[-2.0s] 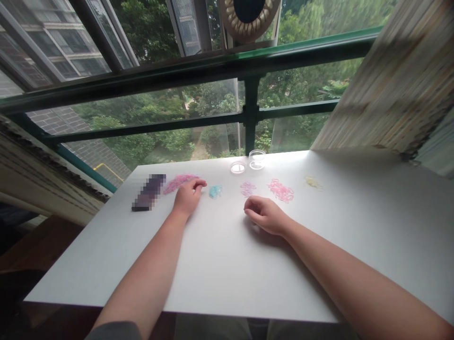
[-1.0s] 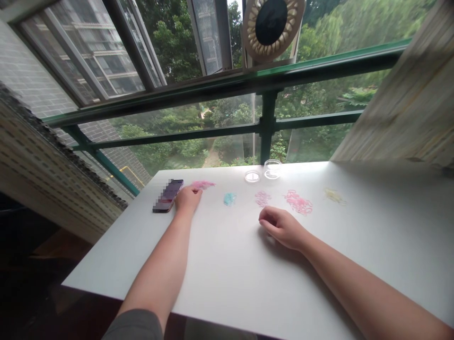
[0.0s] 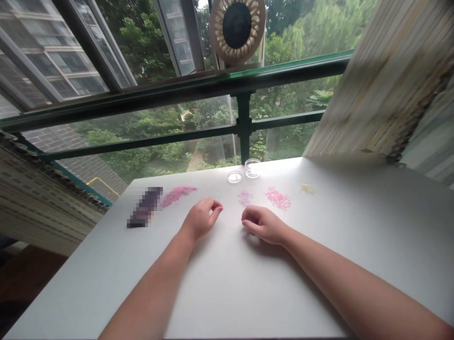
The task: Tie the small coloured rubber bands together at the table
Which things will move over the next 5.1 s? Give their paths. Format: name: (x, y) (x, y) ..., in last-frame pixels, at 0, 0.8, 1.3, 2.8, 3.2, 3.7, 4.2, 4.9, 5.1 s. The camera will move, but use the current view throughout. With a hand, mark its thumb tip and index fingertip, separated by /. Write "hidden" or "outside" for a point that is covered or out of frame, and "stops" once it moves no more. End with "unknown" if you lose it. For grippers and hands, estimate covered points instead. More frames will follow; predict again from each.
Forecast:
small yellow rubber band: (222, 209) (240, 224) stops
left hand: (219, 208)/(220, 209) (236, 224)/(236, 225) (238, 228)/(237, 225) (240, 230)/(237, 227) (238, 229)/(237, 229) stops

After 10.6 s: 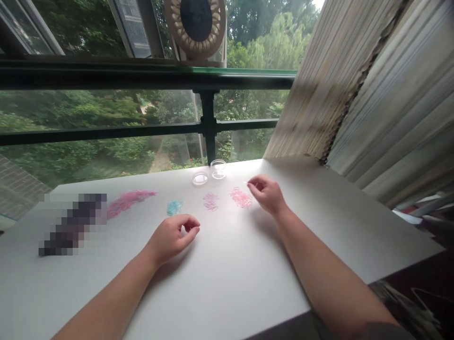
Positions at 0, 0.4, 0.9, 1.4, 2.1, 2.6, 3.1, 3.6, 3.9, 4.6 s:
small yellow rubber band: (248, 184) (269, 184) (269, 187) (269, 185) (270, 185) hidden hidden hidden hidden hidden
left hand: (198, 229)/(198, 230) (197, 228)/(196, 229) (196, 228)/(195, 229) (196, 228)/(196, 230) (196, 228)/(196, 230) (196, 229)/(196, 229) (196, 228)/(196, 230) (195, 227)/(192, 232) (180, 218)/(170, 229) (145, 219)/(138, 214)
right hand: (252, 188)/(250, 189) (271, 185)/(270, 187) (272, 186)/(270, 186) (274, 187)/(269, 186) (279, 191)/(269, 186) (278, 189)/(269, 182) (279, 187)/(273, 179) (282, 178)/(278, 183) (279, 181)/(285, 192) (238, 216)/(252, 221)

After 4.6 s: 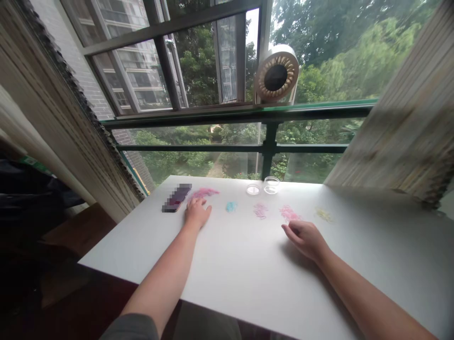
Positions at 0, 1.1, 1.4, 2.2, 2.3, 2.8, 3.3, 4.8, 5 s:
small purple rubber band: hidden (245, 210) (262, 222) (265, 230) stops
left hand: (210, 206)/(206, 202) (245, 210)/(243, 208) (261, 223)/(257, 221) (263, 231)/(259, 228) (263, 231)/(258, 228) (263, 231)/(259, 229) (262, 230)/(259, 228) (264, 232)/(262, 229) (264, 233)/(264, 230)
right hand: (285, 228)/(299, 237) (279, 226)/(284, 233) (264, 224)/(263, 215) (270, 233)/(270, 235) (270, 233)/(270, 235) (268, 234)/(268, 230) (267, 235)/(268, 234) (268, 232)/(268, 236) (268, 231)/(268, 237)

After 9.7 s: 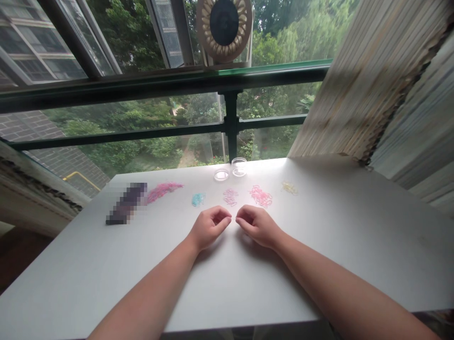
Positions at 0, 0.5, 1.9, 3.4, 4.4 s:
small purple rubber band: (231, 219) (223, 199) (225, 196) (223, 195) hidden
left hand: (231, 219)/(231, 219) (221, 201)/(222, 201) (221, 198)/(226, 196) (219, 199)/(223, 195) (178, 206)/(176, 201)

